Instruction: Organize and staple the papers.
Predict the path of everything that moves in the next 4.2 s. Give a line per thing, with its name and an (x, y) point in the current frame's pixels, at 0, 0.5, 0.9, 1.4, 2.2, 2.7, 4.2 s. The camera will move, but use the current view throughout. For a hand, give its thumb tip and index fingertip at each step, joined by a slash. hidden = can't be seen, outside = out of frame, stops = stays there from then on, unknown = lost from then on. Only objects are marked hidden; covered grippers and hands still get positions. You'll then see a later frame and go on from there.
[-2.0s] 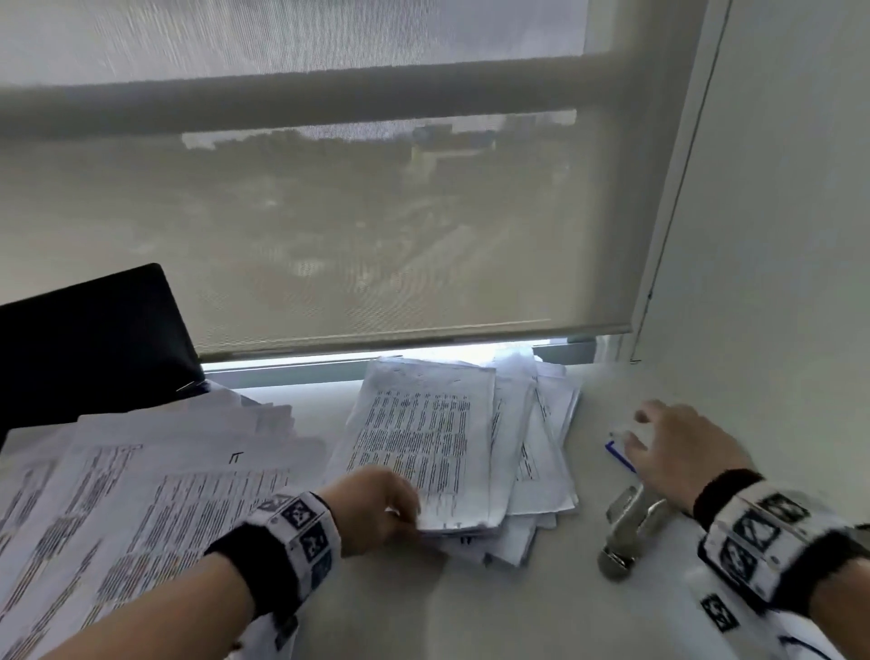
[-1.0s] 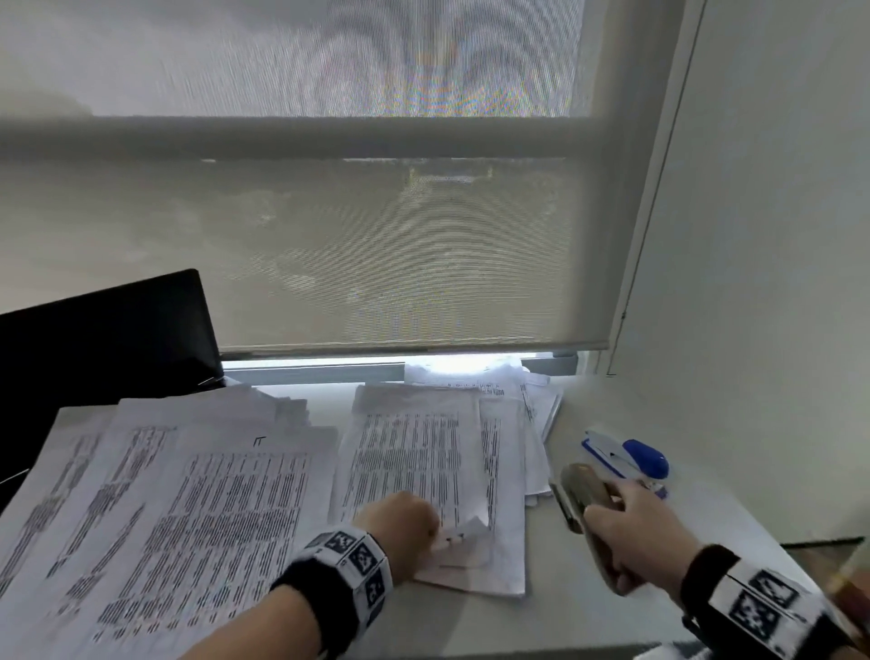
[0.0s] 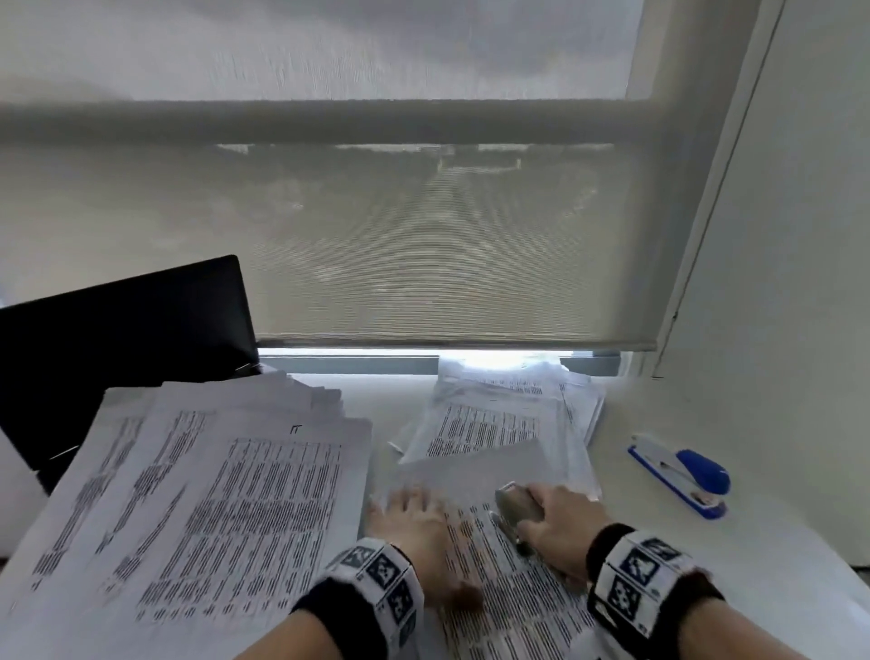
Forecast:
tan metal stapler: (518, 514) (443, 481) (427, 458) (494, 485) (525, 476) (503, 463) hidden
set of printed sheets marked IT: (500, 565) (477, 553) (477, 551) (492, 551) (497, 548) (495, 546) (529, 619)
left hand: (483, 597)/(433, 491) (452, 590)/(416, 482) (446, 573)/(423, 488) (459, 621)/(455, 502) (460, 617)/(451, 497) (451, 547)/(440, 494) outside/(581, 569)
right hand: (512, 523)/(511, 502) (431, 488)/(436, 479) (415, 457)/(425, 443) (490, 490)/(484, 466) (518, 482)/(518, 453) (501, 465)/(500, 445) outside

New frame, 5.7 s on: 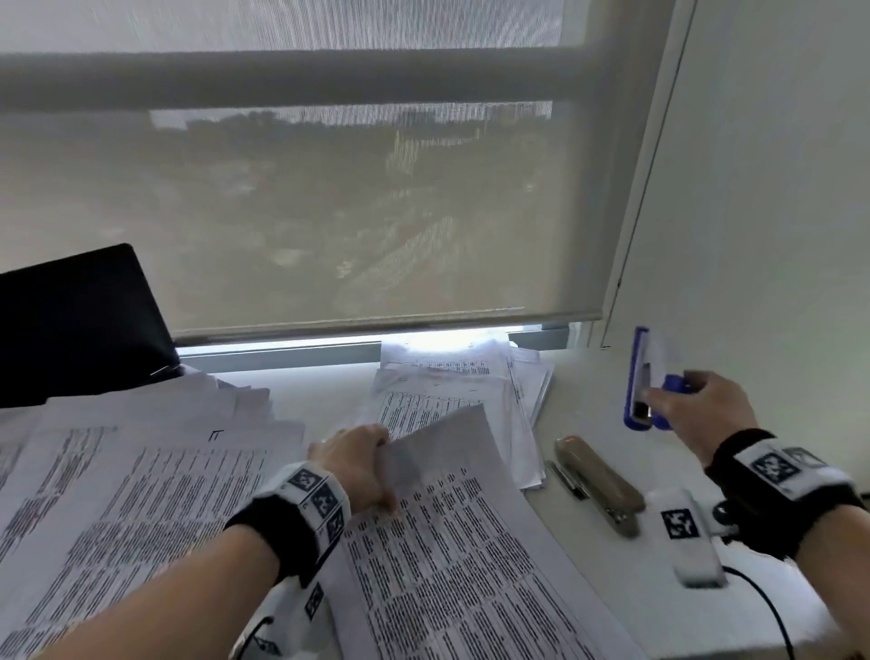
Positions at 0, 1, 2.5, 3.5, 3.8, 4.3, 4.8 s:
blue and white stapler: (650, 381) (587, 361) (580, 378) (489, 123) (570, 150) (554, 405) (466, 474)
set of printed sheets marked IT: (455, 558) (467, 362) (470, 413) (521, 475) (467, 483) (359, 519) (382, 494)
left hand: (399, 508)/(386, 463) (388, 328)/(360, 310) (409, 364)/(404, 341) (444, 397)/(449, 374) (415, 390)/(422, 373) (313, 428)/(300, 434) (334, 433)/(297, 411)
right hand: (642, 392)/(658, 393) (552, 409)/(557, 363) (555, 409)/(566, 388) (421, 99)/(468, 151) (529, 112)/(551, 125) (520, 377)/(542, 399) (433, 453)/(462, 454)

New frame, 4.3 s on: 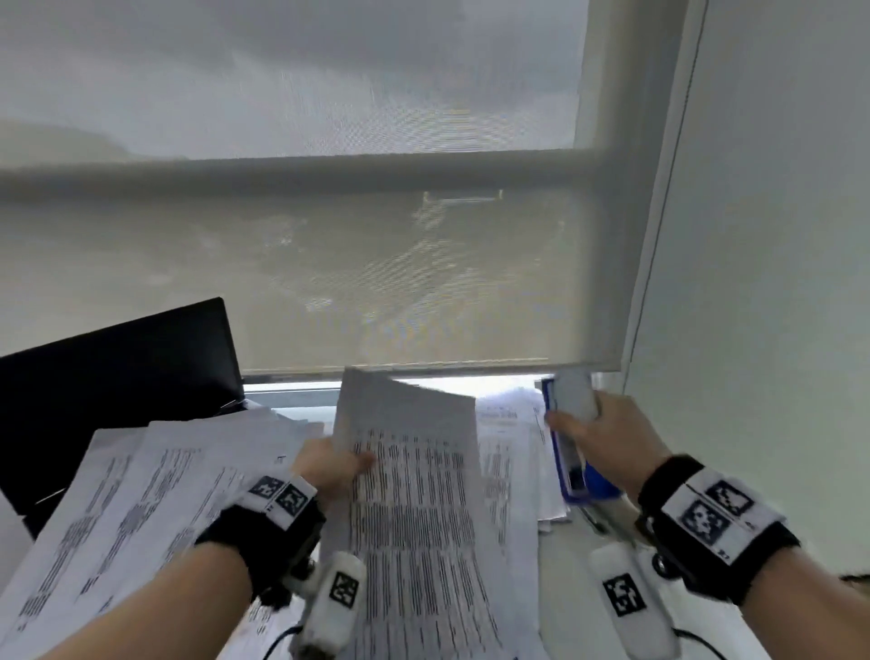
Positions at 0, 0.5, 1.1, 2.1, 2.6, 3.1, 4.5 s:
blue and white stapler: (574, 435) (498, 499) (449, 497) (463, 482) (459, 491) (463, 434) hidden
set of printed sheets marked IT: (415, 524) (433, 504) stops
large fanned stack of printed papers: (156, 524) (156, 524) (156, 524) (156, 524) (156, 524) (229, 510) (223, 503)
left hand: (372, 452)/(358, 458) (384, 460)/(352, 441) (423, 521)/(400, 497) (447, 546)/(423, 523) (428, 516)/(416, 510) (222, 452)/(204, 402) (212, 406)/(202, 414)
right hand: (545, 413)/(563, 432) (470, 481)/(495, 485) (437, 471)/(451, 481) (475, 422)/(475, 438) (475, 423)/(490, 410) (290, 493)/(302, 467) (273, 476)/(286, 466)

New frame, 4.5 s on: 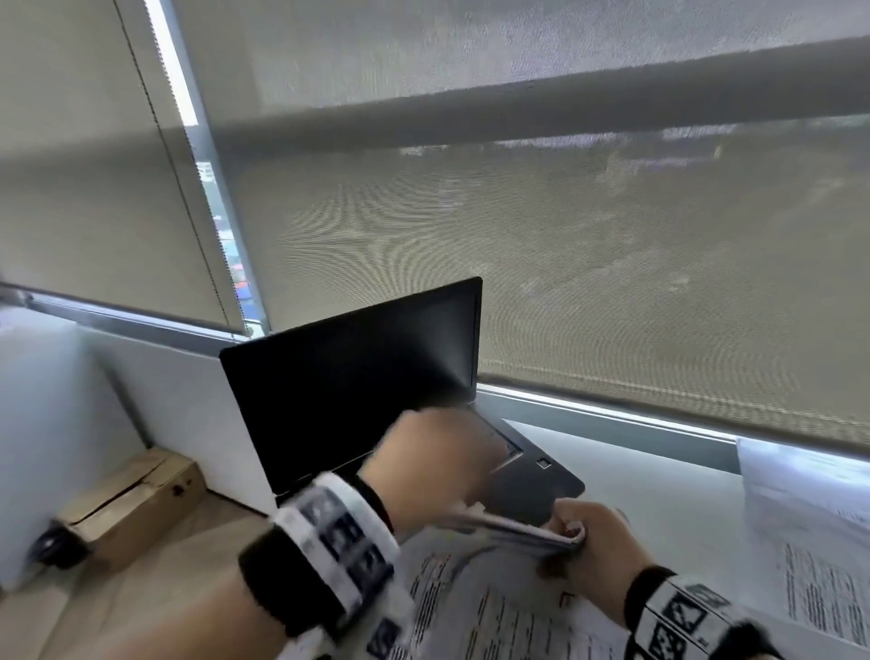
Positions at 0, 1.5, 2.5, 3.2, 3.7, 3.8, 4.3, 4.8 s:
large fanned stack of printed papers: (489, 585) (472, 589) (445, 604) stops
small strip of staples: hidden (486, 464) (755, 644) outside hidden hidden hidden hidden
left hand: (500, 453)/(483, 458) (490, 470)/(478, 468) (764, 647)/(729, 652) outside outside outside outside outside
right hand: (556, 565)/(573, 554) (547, 559)/(548, 538) outside outside outside outside outside outside

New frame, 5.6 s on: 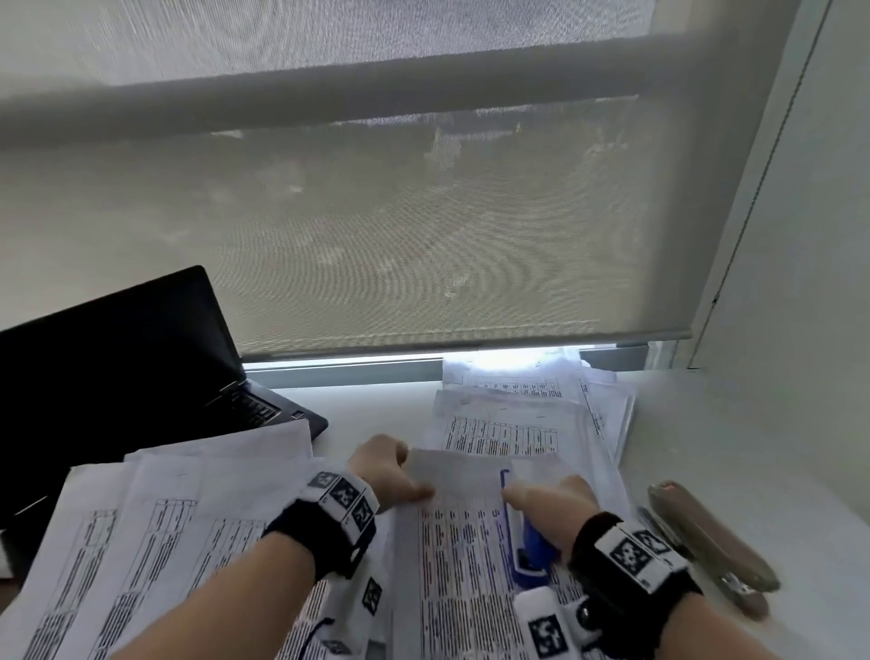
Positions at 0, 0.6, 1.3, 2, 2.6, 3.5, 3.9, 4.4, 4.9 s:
blue and white stapler: (527, 528) (560, 365) (495, 334) (731, 450) (696, 457) (741, 498) stops
tan metal stapler: (710, 544) (710, 544) (710, 544) (710, 544) (710, 544) (704, 555) (622, 537) (543, 600) (535, 591)
set of printed sheets marked IT: (476, 565) (503, 556) (532, 594) (199, 530) (181, 569) stops
set of printed table sheets: (506, 433) (506, 433) (506, 433) (506, 433) (518, 523) (553, 650) outside (532, 659) outside
left hand: (437, 489)/(412, 480) (447, 481)/(450, 493) (462, 497)/(460, 508) (351, 466)/(335, 412) outside/(554, 643) (507, 571)/(511, 567) (503, 566)/(501, 566) (501, 625)/(496, 565) outside/(480, 594)
right hand: (507, 500)/(527, 506) (571, 308)/(562, 317) (457, 253)/(477, 280) (700, 430)/(720, 444) (681, 460)/(692, 448) (692, 547)/(707, 533) (606, 538)/(615, 506) (527, 585)/(531, 566) (519, 580)/(518, 553)

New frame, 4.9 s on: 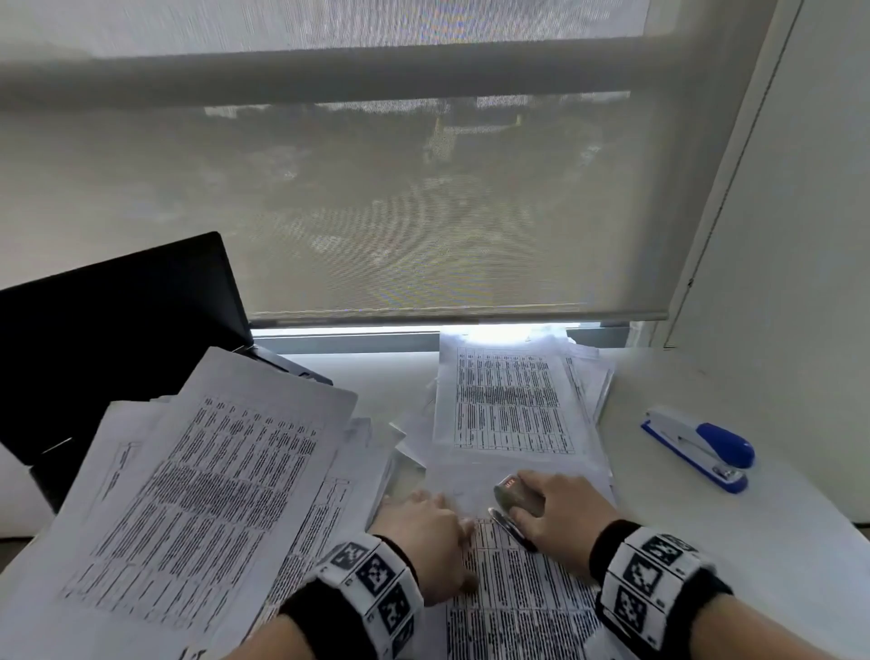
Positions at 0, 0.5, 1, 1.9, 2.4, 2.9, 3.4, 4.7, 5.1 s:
tan metal stapler: (518, 506) (464, 468) (478, 487) (520, 487) (595, 503) (567, 479) (662, 529) outside hidden
set of printed table sheets: (517, 578) (499, 569) (500, 571) (515, 587) (534, 603) (533, 598) (552, 615) hidden hidden
left hand: (478, 581)/(470, 524) (472, 599)/(474, 513) (473, 600)/(468, 517) (498, 625)/(452, 548) (500, 624)/(450, 550) (501, 631)/(453, 538) (452, 513)/(442, 532) outside (667, 594)/(649, 568)
right hand: (505, 507)/(504, 488) (454, 463)/(464, 472) (469, 488)/(474, 480) (513, 485)/(520, 485) (579, 500)/(585, 482) (556, 473)/(560, 487) (635, 496)/(636, 491) outside outside

